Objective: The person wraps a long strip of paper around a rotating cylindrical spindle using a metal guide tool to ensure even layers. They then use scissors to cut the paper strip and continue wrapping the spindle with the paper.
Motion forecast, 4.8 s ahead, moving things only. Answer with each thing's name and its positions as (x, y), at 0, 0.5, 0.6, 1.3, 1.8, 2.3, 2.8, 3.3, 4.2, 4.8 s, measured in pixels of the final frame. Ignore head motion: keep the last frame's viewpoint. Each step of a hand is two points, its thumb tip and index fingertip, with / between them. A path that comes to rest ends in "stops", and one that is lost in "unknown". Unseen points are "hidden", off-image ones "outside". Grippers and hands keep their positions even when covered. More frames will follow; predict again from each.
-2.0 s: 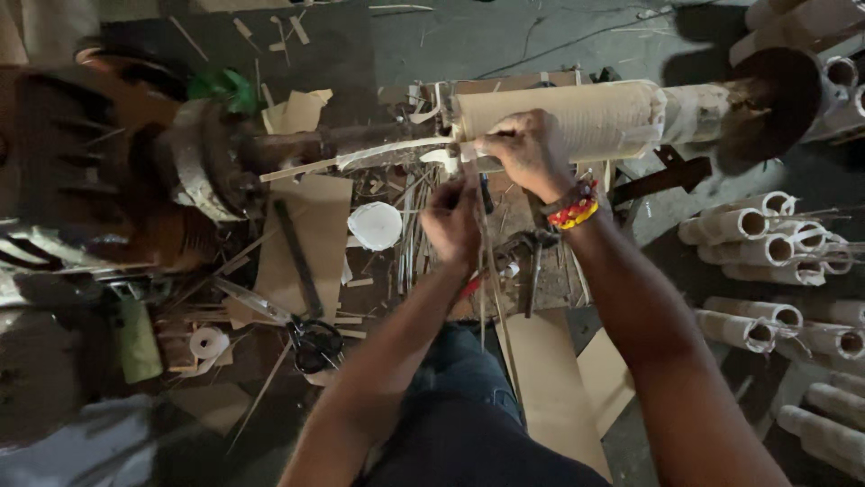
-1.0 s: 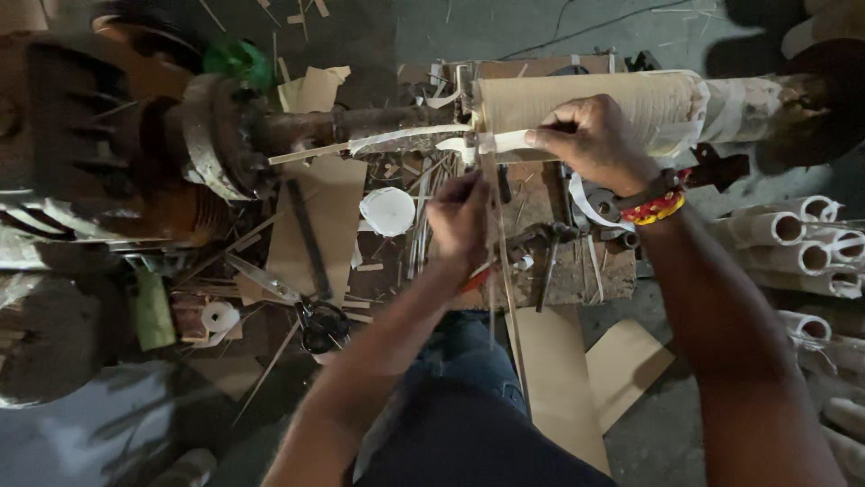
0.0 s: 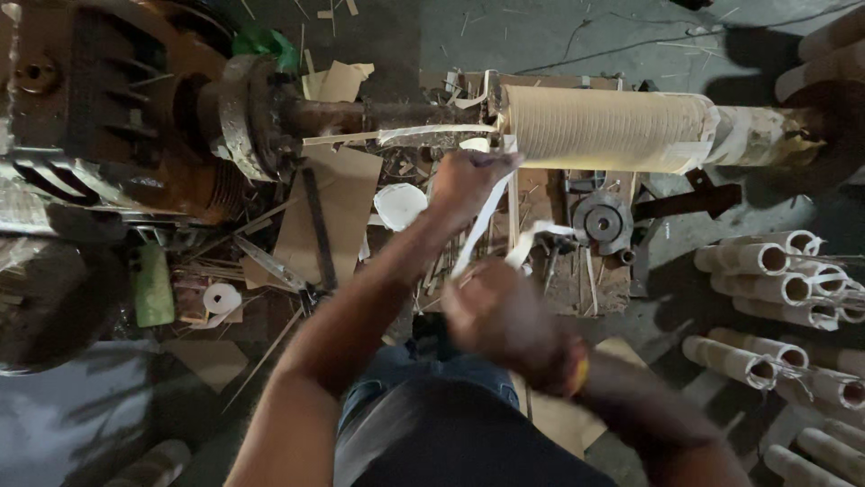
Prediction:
long white paper strip: (476, 237) (405, 325) (441, 304) (440, 289) (498, 277) (486, 272) (477, 278) (464, 279) (634, 258) (522, 325)
left hand: (511, 163)/(502, 177) (505, 173)/(503, 176) (507, 170)/(506, 170) (491, 179)/(487, 187) (539, 185)/(547, 192) (524, 186)/(536, 188) (496, 187)/(500, 190) (470, 212)/(463, 220) (697, 288)/(726, 253) (512, 188)/(496, 192)
right hand: (455, 306)/(459, 307) (522, 192)/(539, 180) (514, 186)/(512, 188) (511, 183)/(498, 186) (522, 172)/(530, 175) (520, 158)/(520, 155) (520, 164)/(518, 152) (518, 176)/(503, 167) (494, 197)/(499, 179) (506, 208)/(504, 187)

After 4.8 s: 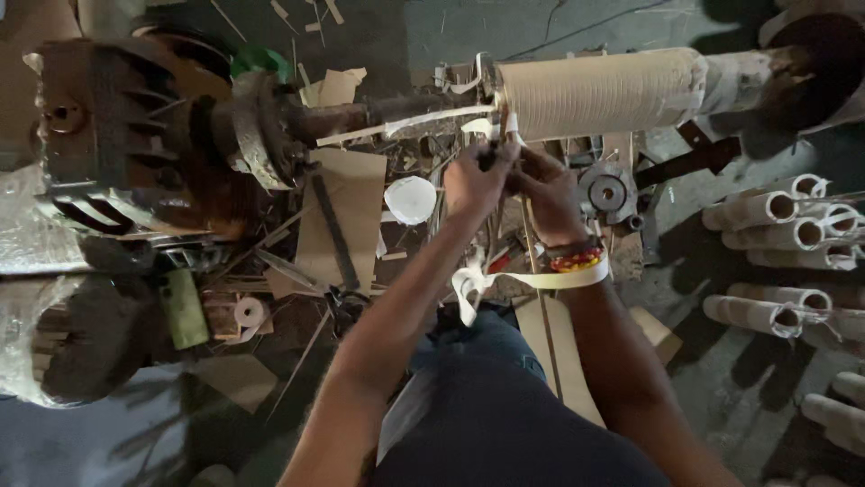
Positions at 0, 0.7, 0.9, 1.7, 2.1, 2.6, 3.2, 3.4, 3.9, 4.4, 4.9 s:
long white paper strip: (541, 280) (684, 238) (698, 195) (538, 189) (530, 147) (548, 176) (575, 180) (566, 184) (560, 187) (559, 185) (511, 127)
left hand: (513, 151)/(498, 160) (494, 151)/(497, 150) (503, 153)/(505, 153) (511, 148)/(506, 142) stops
right hand: (511, 169)/(506, 151) (639, 287)/(644, 268) (631, 243)/(642, 229) (510, 115)/(523, 105) (519, 139)/(527, 123) (527, 126)/(530, 113) (517, 117)/(521, 122) (516, 118)/(520, 120) (513, 121)/(517, 127) (511, 122)/(510, 125) (514, 117)/(521, 125)

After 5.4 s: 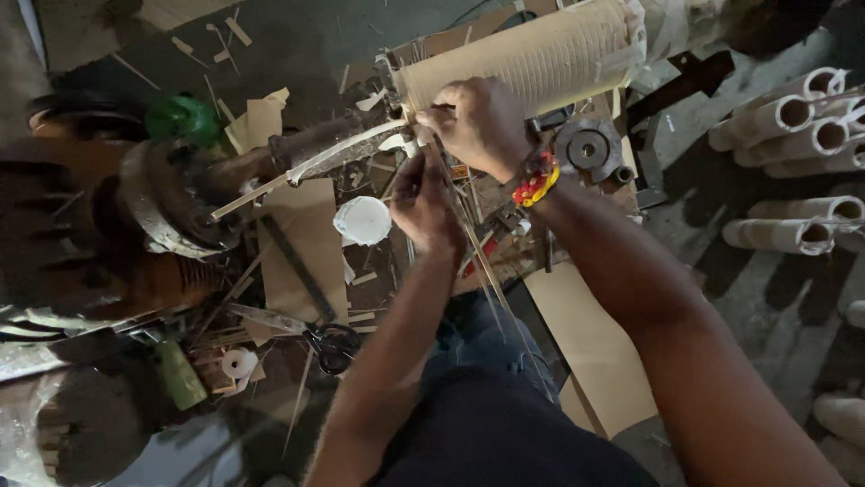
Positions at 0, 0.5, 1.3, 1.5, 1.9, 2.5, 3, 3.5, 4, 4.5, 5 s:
long white paper strip: (422, 133) (580, 199) (536, 183) (545, 167) (438, 162) (393, 315) (412, 276) (471, 249) (476, 236) (502, 187) (503, 187)
left hand: (432, 157)/(426, 152) (431, 158)/(426, 149) (429, 169)/(426, 157) (426, 161)/(427, 157) (420, 137)/(431, 155) (437, 148)/(434, 143) (441, 145)/(439, 142) (453, 170)/(462, 173) (501, 149)/(515, 144) (452, 164)/(459, 157) (446, 152)/(452, 162)
right hand: (422, 115)/(435, 113) (427, 119)/(434, 125) (448, 133)/(464, 129) (462, 130)/(471, 123) (445, 197)/(460, 207) (374, 462)/(357, 437) (449, 158)/(449, 158) (456, 158)/(453, 155) (452, 152)/(465, 121) (497, 156)/(510, 156) (520, 199)/(549, 210)

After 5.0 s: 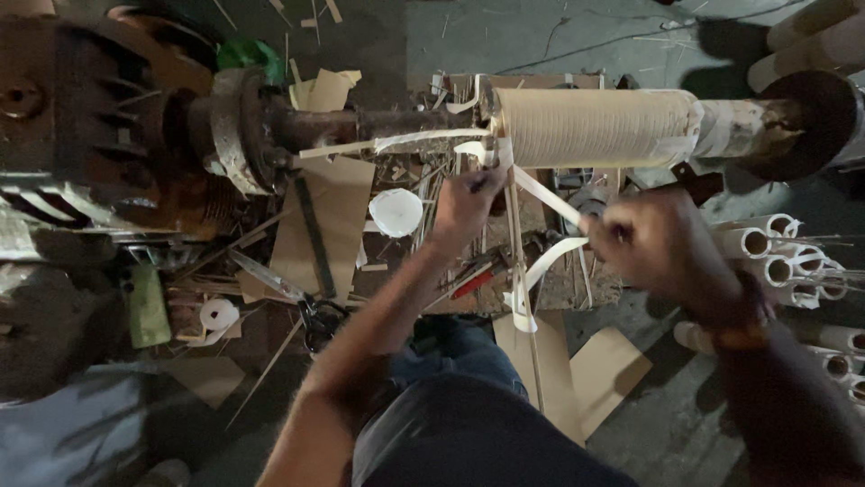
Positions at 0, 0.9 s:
long white paper strip: (568, 216) (340, 339)
left hand: (507, 170)/(506, 181) (493, 164)/(494, 161)
right hand: (583, 231)/(605, 249) outside

